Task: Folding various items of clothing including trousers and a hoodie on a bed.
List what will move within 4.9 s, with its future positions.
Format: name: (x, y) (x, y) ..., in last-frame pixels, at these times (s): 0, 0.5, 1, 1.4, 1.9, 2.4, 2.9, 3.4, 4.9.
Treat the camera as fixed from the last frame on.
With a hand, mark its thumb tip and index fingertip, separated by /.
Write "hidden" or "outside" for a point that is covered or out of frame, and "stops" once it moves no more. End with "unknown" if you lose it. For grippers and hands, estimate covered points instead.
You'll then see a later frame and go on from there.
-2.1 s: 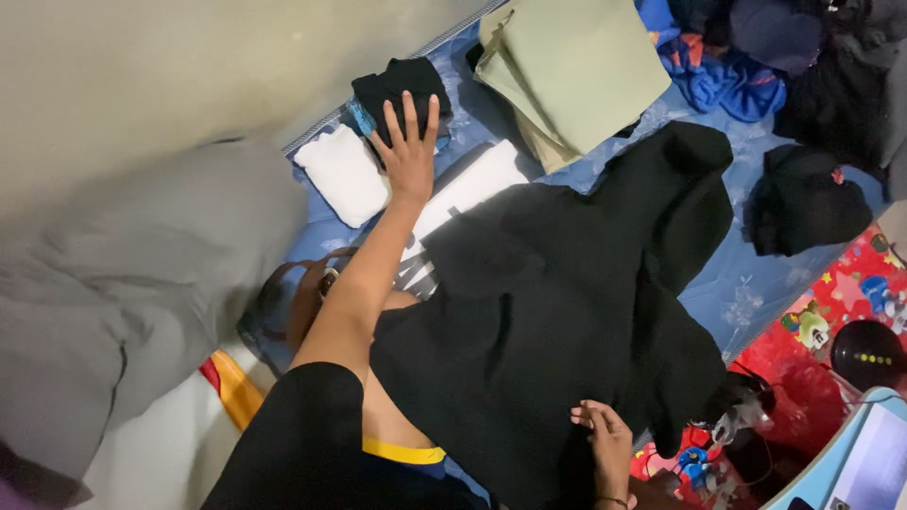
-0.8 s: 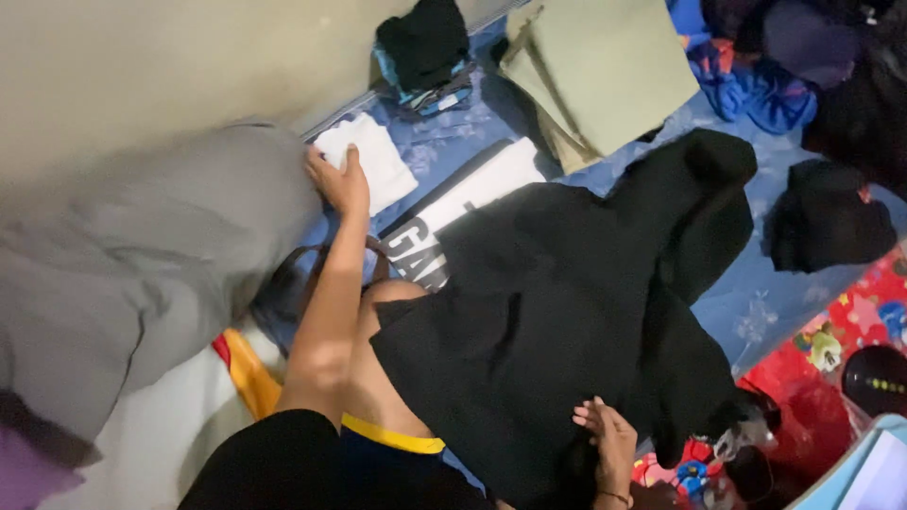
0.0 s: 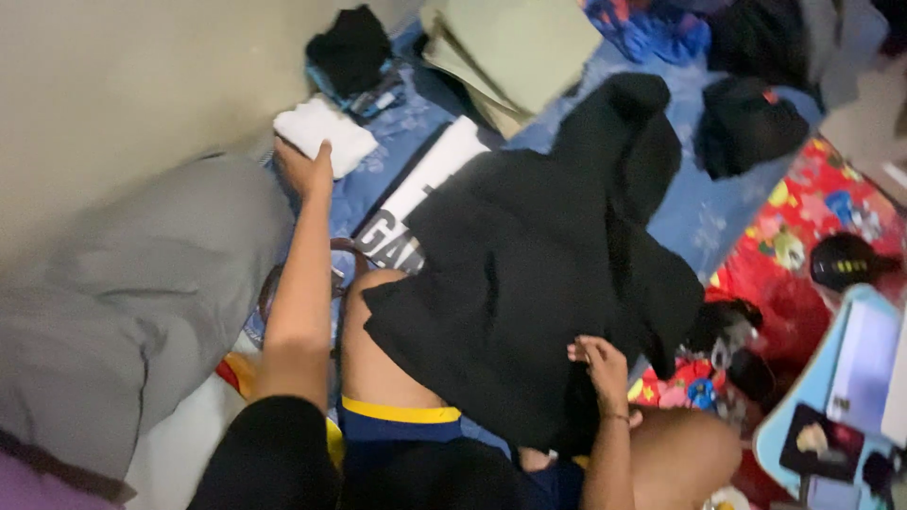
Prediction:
black hoodie: (527, 276) (506, 283) (507, 269) (519, 263) (509, 267) (513, 261) (513, 245) (493, 249) (546, 281)
small folded white garment: (326, 135) (279, 121) stops
left hand: (331, 143)/(294, 137) (431, 241)/(422, 214) (355, 183)/(349, 185) (389, 284)/(385, 273) (331, 315)/(315, 304) (553, 323)/(547, 296) (546, 305)/(539, 275) (550, 302)/(536, 270) (530, 417)/(564, 390)
right hand: (586, 341)/(577, 339) (582, 347)/(616, 339) (593, 375)/(615, 368) (605, 408)/(614, 374) (598, 424)/(624, 380) (679, 323)/(684, 313) (707, 235)/(719, 237) (660, 296)/(632, 302) (683, 395)/(690, 392)

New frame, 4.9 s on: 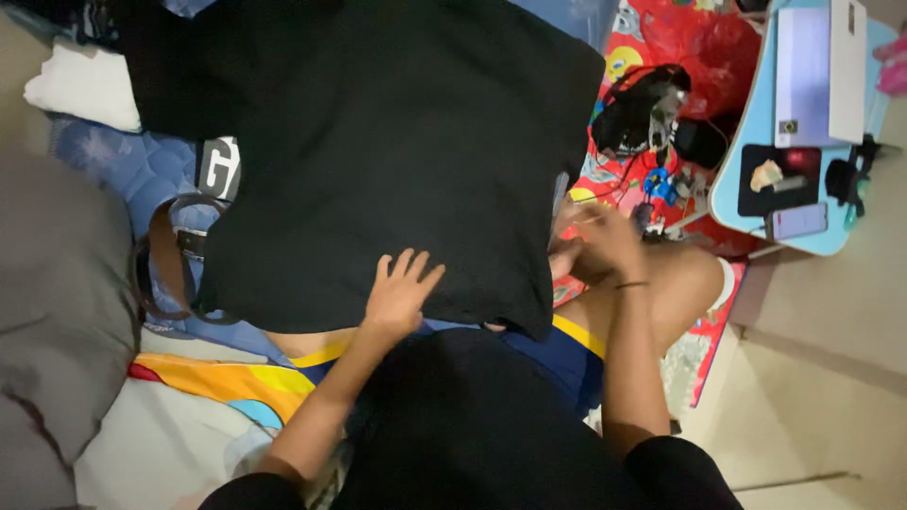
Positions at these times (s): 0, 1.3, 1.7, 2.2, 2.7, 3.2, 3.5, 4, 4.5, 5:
black hoodie: (390, 149) (298, 117) (315, 117) (355, 146) (281, 158) (334, 135) (336, 130) (310, 108) (323, 123) (325, 134)
left hand: (420, 307)/(447, 265) (502, 287)/(498, 255) (483, 276)/(476, 268) (501, 291)/(517, 274) (374, 308)/(379, 282) (450, 327)/(456, 301) (449, 204)/(443, 190) outside (451, 107)/(445, 94) (410, 255)/(391, 233)
right hand: (575, 215)/(584, 209) (519, 122)/(503, 147) (509, 138)/(500, 122) (675, 81)/(679, 53) (251, 64)/(238, 5) (479, 261)/(484, 264) (444, 280)/(453, 288) (433, 287)/(440, 287) (424, 304)/(427, 304) (444, 296)/(458, 273)

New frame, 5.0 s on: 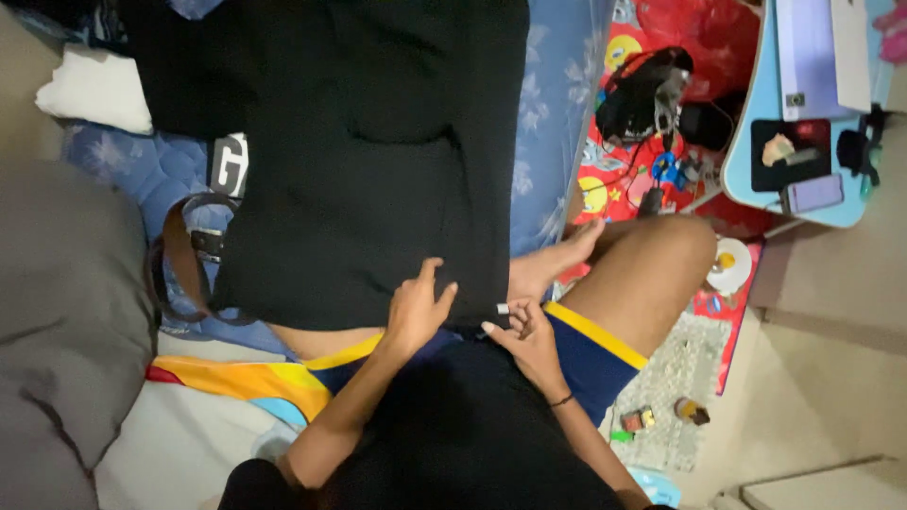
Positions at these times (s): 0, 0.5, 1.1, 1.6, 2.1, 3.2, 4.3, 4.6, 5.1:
black hoodie: (376, 163) (370, 153) (369, 147) (366, 131) (351, 126) (341, 98) (352, 81) (350, 77) (340, 98)
left hand: (457, 288)/(437, 264) (441, 275)/(433, 263) (433, 265)/(409, 263) (403, 183)/(374, 202) (317, 52)/(305, 63) (308, 35)/(262, 26) (483, 138)/(480, 80) (481, 142)/(480, 89) (442, 152)/(438, 101)
right hand: (489, 329)/(504, 306) (484, 315)/(494, 307) (464, 286)/(467, 272) (455, 256)/(463, 250) (405, 160)/(426, 120) (399, 52)/outside (504, 4)/outside outside outside

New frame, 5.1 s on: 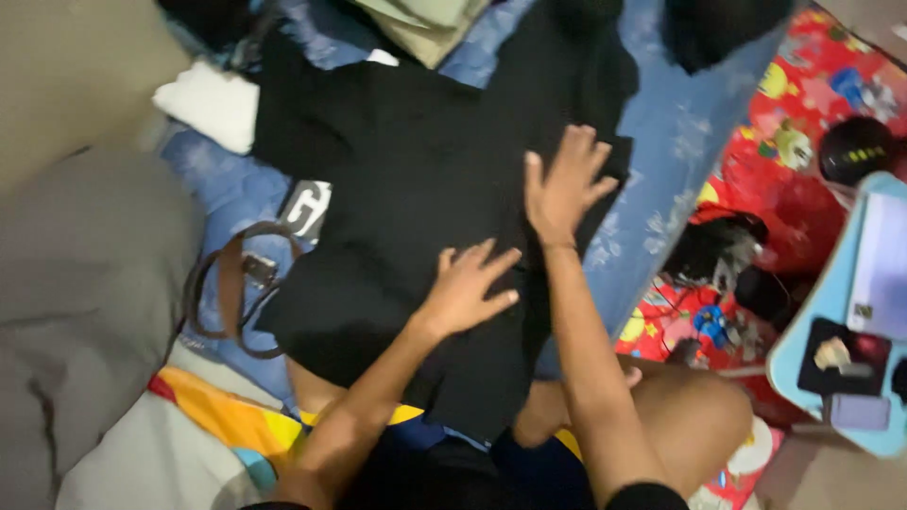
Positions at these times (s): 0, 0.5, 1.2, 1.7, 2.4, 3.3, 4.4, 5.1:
black hoodie: (432, 234) (424, 261) (471, 295) (471, 316) (525, 288) (500, 211) (516, 307) (501, 291)
left hand: (507, 302)/(515, 257) (297, 179)/(301, 191) (451, 315)/(439, 278) (351, 387)/(352, 362) (477, 473)/(488, 435) (493, 95)/(495, 85) (418, 381)/(417, 379) (387, 405)/(399, 390)
right hand: (531, 160)/(575, 130) (537, 212)/(586, 188) (524, 243)/(563, 219) (526, 232)/(546, 192) (642, 269)/(671, 242) (394, 334)/(404, 336) (538, 417)/(565, 420) (536, 431)/(575, 401)

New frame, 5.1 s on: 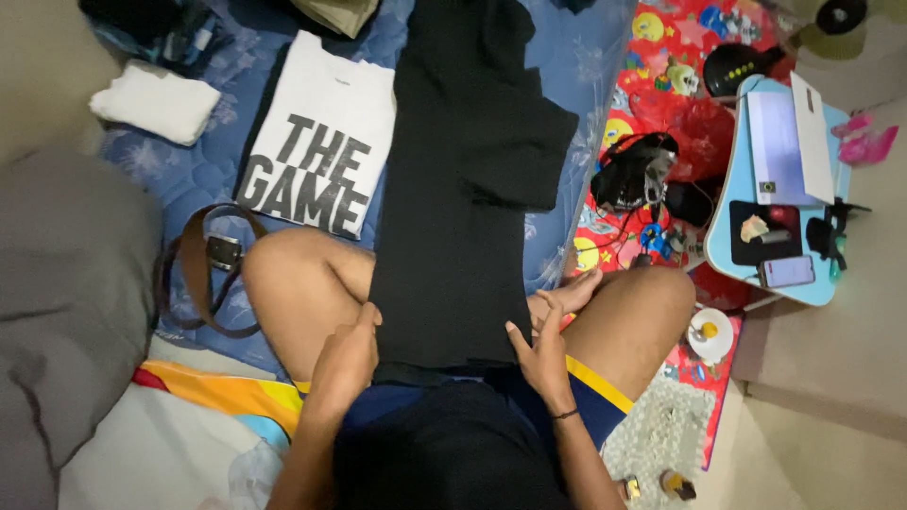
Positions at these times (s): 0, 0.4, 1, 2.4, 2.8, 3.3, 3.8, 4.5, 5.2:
black hoodie: (456, 191) (418, 146) (425, 110) (366, 91) (372, 72) (369, 54) (364, 98) (385, 112) (394, 153)
left hand: (366, 331)/(375, 317) (356, 163)/(356, 144) (419, 35)/(413, 1) (381, 45)/(377, 15) outside outside (369, 89)/(360, 89) (382, 54)/(385, 21) (390, 37)/outside
right hand: (508, 326)/(536, 291) (521, 188)/(541, 173) (517, 103)/(535, 79) (348, 104)/(358, 81) (352, 115)/(367, 84) (343, 120)/(357, 79) (367, 105)/(370, 89) (403, 83)/(409, 63) (458, 56)/(468, 51)

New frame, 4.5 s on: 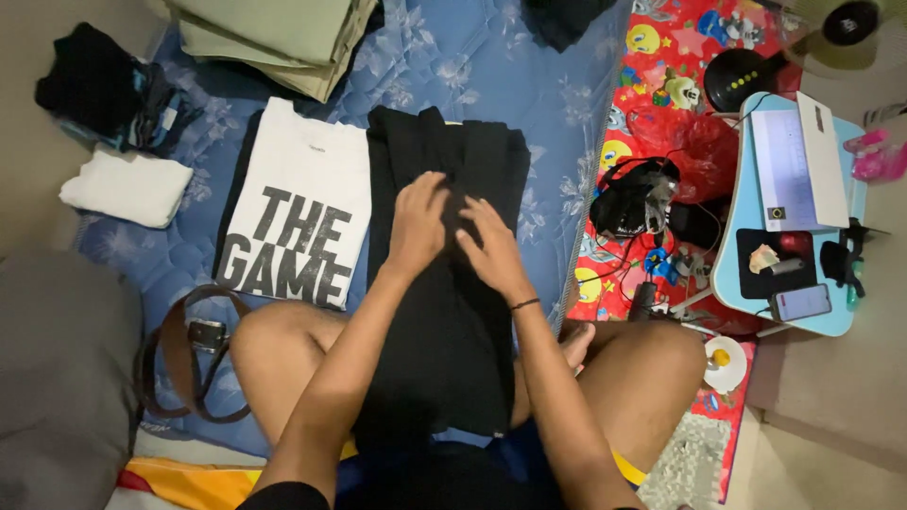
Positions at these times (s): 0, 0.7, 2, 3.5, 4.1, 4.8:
black hoodie: (442, 276) (464, 289) (520, 231) (529, 235) (506, 248) (506, 248)
left hand: (434, 212)/(435, 181) (440, 181)/(430, 131) (449, 256)/(425, 260) (456, 261)/(429, 262) (449, 269)/(407, 246) (494, 214)/(487, 181)
right hand: (457, 237)/(462, 212) (512, 186)/(522, 173) (554, 270)/(568, 268) (564, 274)/(563, 289) (554, 270)/(585, 253) (505, 215)/(519, 187)

